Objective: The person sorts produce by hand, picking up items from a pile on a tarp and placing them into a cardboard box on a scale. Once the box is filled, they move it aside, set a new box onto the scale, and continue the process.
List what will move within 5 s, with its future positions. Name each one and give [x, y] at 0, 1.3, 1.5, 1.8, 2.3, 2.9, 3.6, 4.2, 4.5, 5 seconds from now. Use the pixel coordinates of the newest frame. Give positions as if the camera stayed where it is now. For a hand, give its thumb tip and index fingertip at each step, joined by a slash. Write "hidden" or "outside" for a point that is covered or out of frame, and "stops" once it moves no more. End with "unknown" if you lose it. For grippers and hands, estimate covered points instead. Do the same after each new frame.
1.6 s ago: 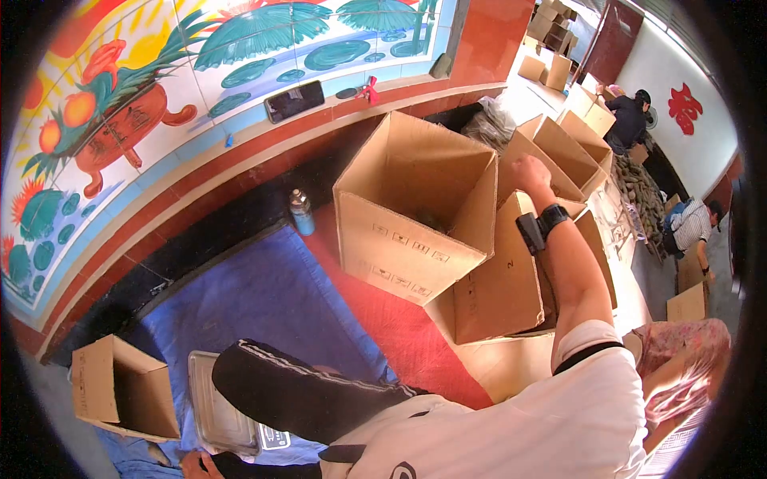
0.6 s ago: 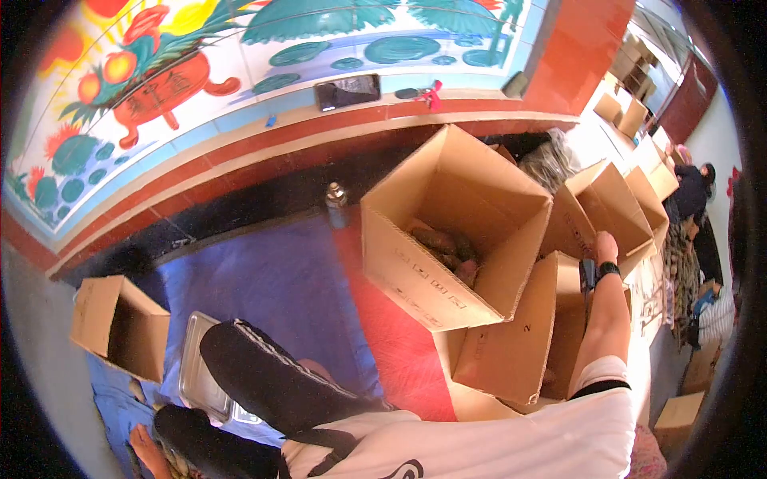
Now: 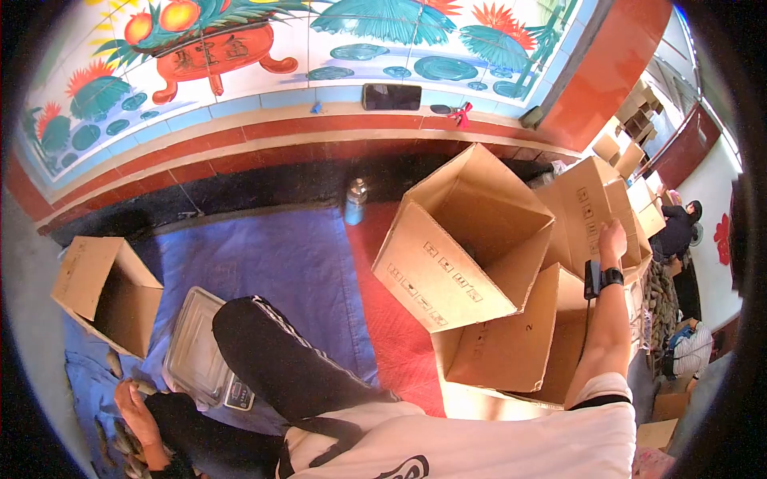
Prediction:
large open cardboard box: [585, 218] [113, 206] [107, 265] [113, 305] [124, 334] [126, 331] [132, 324] stops
left hand: [130, 389]/[129, 386] [141, 425]/[140, 421] [142, 430]/[140, 427] [143, 438]/[137, 434] [148, 439]/[132, 432] [159, 436]/[140, 426] stops
right hand: [603, 224]/[610, 225] outside [79, 196]/[88, 169] [91, 301]/[88, 283] [131, 366]/[124, 359] [134, 376]/[126, 371] [227, 300]/[215, 280] [214, 313]/[209, 297] [212, 313]/[205, 298] [211, 307]/[202, 297]

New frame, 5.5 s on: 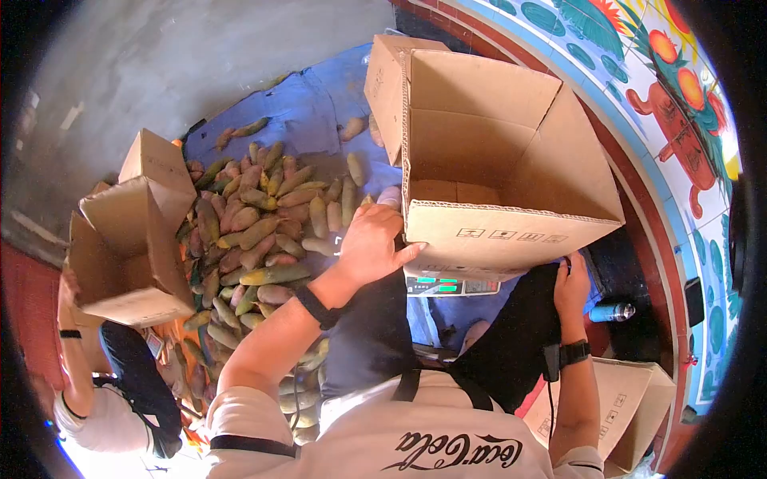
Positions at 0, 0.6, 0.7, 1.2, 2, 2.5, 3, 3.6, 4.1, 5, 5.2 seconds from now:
left hand: [418, 245]/[410, 219] [313, 239]/[308, 238] [294, 263]/[290, 263] [303, 336]/[296, 333] [314, 310]/[306, 304] [312, 309]/[310, 311] [302, 317]/[304, 318] [313, 301]/[316, 304] [326, 318]/[326, 315] [332, 305]/[331, 304] [334, 303]/[334, 303]

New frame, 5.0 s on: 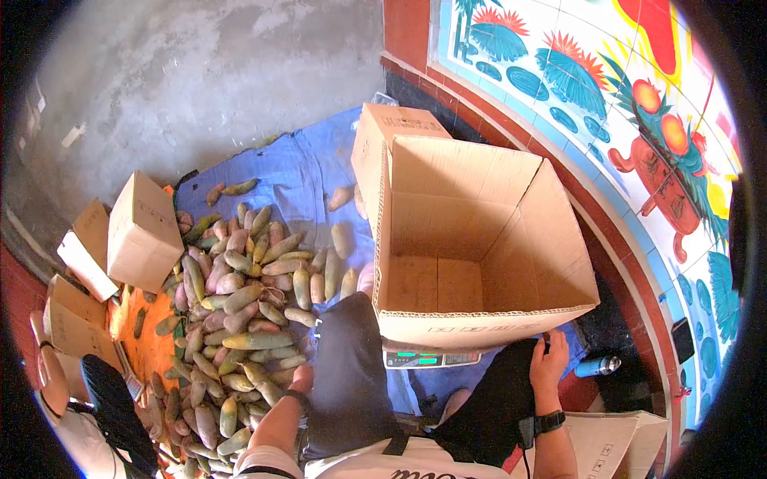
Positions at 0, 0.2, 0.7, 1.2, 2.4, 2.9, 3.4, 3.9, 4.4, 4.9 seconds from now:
plump pinkish tuber: hidden hidden hidden hidden [459, 257] [469, 296] [473, 292] [481, 288] [488, 298] [435, 304]
left hand: [313, 372]/[313, 371] [316, 371]/[316, 370] [324, 368]/[322, 366] [305, 360]/[303, 361] [408, 254]/[410, 295] [468, 280]/[448, 283] [473, 278]/[452, 278] [488, 259]/[462, 262] [477, 277]/[465, 277] [446, 287]/[434, 284]

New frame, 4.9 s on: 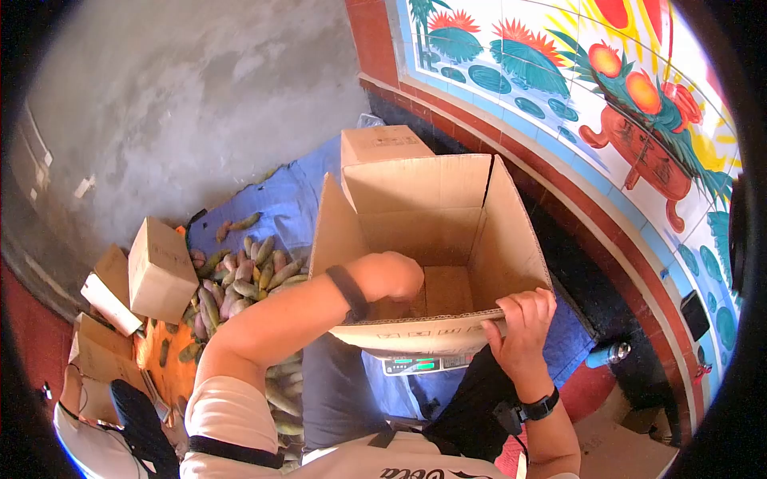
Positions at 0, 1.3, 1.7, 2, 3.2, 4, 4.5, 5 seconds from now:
long olive-green tuber: [266, 394] [266, 394] [266, 394] [266, 394] [271, 397] [276, 403] [281, 409] [254, 358]
left hand: [404, 293]/[394, 292] [259, 365]/[263, 369] [280, 416]/[278, 411] [274, 397]/[269, 392] [263, 388]/[252, 382] [273, 396]/[268, 387] [279, 403]/[276, 403] [257, 356]/[258, 359]
right hand: [485, 324]/[502, 303] [492, 311]/[506, 288] [493, 310]/[508, 283] [491, 311]/[508, 283] [488, 315]/[508, 286] [497, 317]/[508, 292] [493, 320]/[507, 296] [488, 319]/[507, 296]

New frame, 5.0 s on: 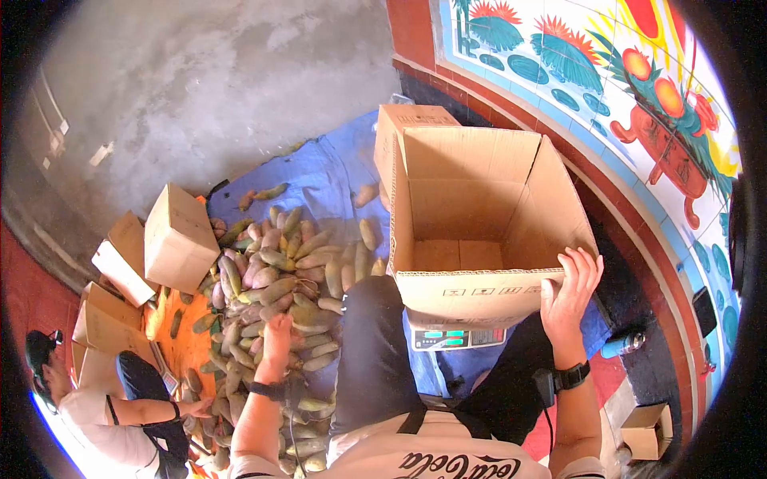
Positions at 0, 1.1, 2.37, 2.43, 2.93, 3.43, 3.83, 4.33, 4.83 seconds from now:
left hand: [292, 322]/[293, 325] [452, 257]/[442, 262] [360, 278]/[356, 269] [362, 279]/[356, 268] [369, 279]/[361, 266] [373, 280]/[364, 268] [373, 280]/[364, 269] [326, 277]/[333, 275] [300, 345]/[300, 344]

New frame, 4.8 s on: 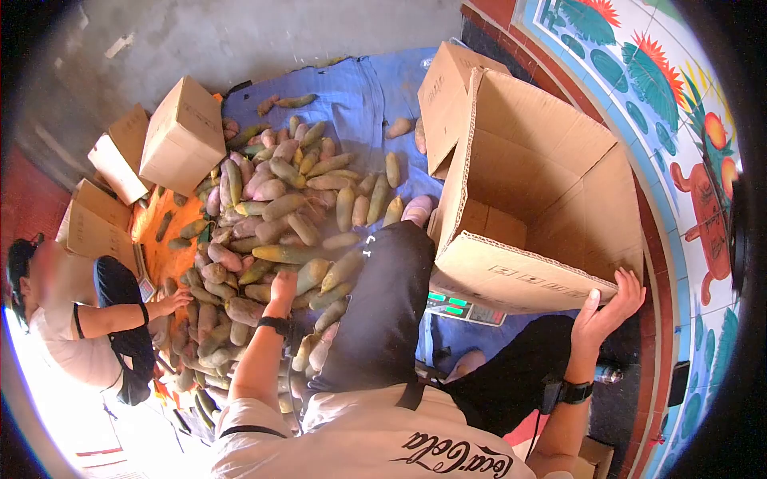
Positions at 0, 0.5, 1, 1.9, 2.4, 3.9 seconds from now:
yellow-green tuber: hidden hidden hidden [308, 305] [373, 179] hidden
left hand: [293, 275]/[293, 273] [312, 343]/[310, 343] [303, 341]/[301, 340] [294, 305]/[288, 306] [306, 180]/[318, 202] [422, 201]/[423, 194]

